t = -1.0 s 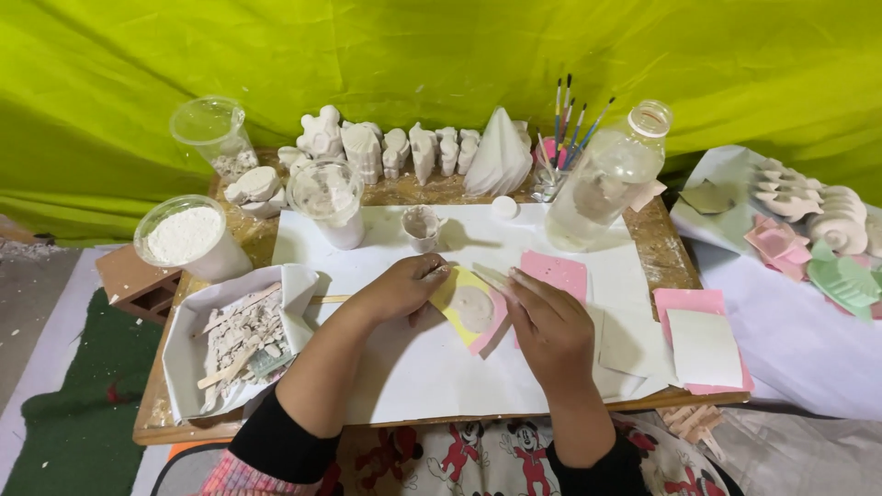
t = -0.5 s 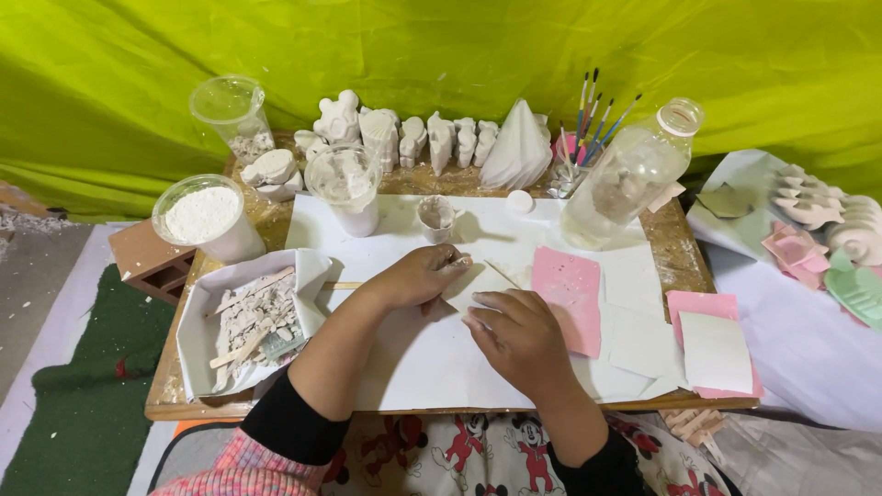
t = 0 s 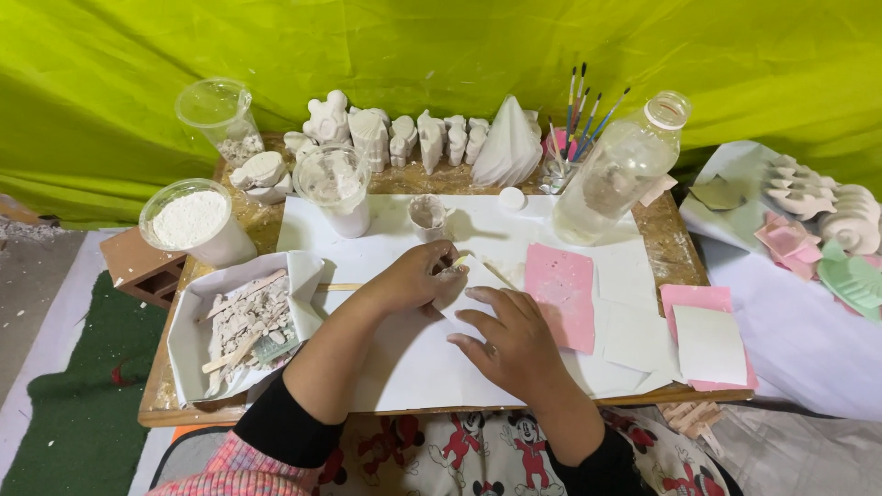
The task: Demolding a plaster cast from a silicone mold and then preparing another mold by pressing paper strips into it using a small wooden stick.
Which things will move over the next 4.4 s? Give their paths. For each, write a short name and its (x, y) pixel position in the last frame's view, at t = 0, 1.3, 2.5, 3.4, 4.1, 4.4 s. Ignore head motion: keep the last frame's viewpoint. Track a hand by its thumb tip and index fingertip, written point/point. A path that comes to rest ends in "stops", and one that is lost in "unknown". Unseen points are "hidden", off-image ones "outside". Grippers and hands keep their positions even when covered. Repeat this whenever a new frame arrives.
yellow snail-shell mold: hidden (534, 276) outside outside stops
pink and white backing sheet: (475, 287) (542, 315) outside outside stops
left hand: (462, 269)/(458, 273) (467, 250)/(479, 264) (413, 299)/(428, 300) (384, 270)/(398, 281) (391, 256)/(408, 262) (409, 258)/(427, 262)
right hand: (453, 336)/(456, 312) (572, 281)/(543, 267) outside outside outside outside

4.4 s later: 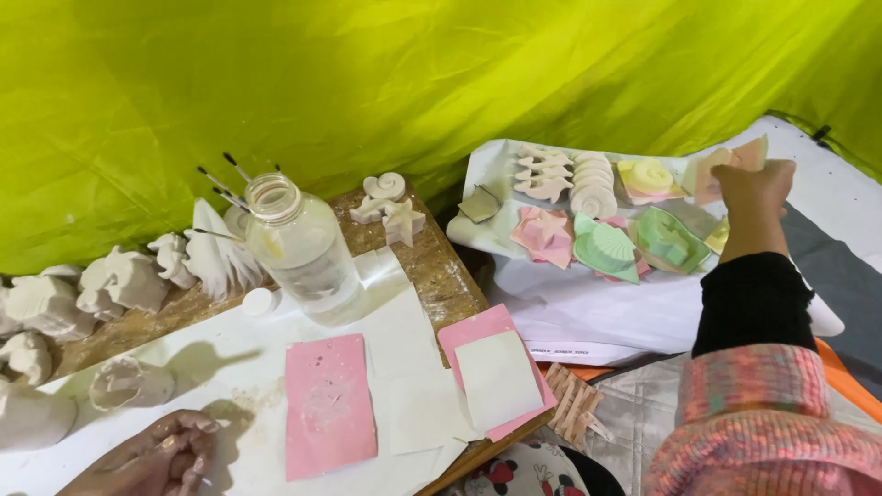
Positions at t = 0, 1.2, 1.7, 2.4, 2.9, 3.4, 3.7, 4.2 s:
pink mold with plaster cast: (719, 169) outside outside outside outside outside outside outside
white paper square: hidden outside outside (306, 429) stops
left hand: (178, 443)/(210, 433) outside/(232, 474) outside/(218, 477) outside/(199, 493) outside outside stops
right hand: (720, 166)/(762, 168) outside outside (311, 463)/(330, 423) outside (292, 488)/outside (294, 489)/outside (286, 490)/outside

